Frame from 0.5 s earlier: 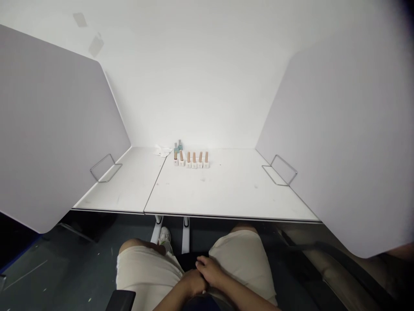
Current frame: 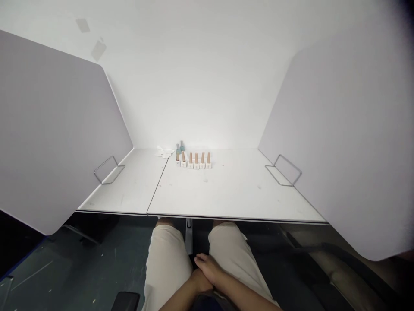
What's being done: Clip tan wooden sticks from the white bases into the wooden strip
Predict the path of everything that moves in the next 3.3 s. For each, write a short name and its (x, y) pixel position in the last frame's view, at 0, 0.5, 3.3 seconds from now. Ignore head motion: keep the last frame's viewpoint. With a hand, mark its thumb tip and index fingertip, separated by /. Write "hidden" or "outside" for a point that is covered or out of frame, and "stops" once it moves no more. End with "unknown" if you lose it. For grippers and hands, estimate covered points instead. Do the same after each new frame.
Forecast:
right hand: (193, 257)/(194, 257) (193, 249)/(193, 250) (200, 260)/(202, 259)

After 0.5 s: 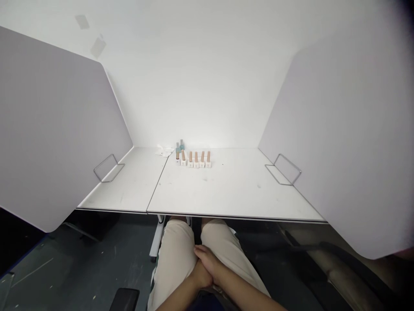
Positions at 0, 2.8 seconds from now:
left hand: (216, 279)/(219, 267) (207, 276)/(209, 278)
right hand: (193, 247)/(192, 247) (199, 258)/(201, 257)

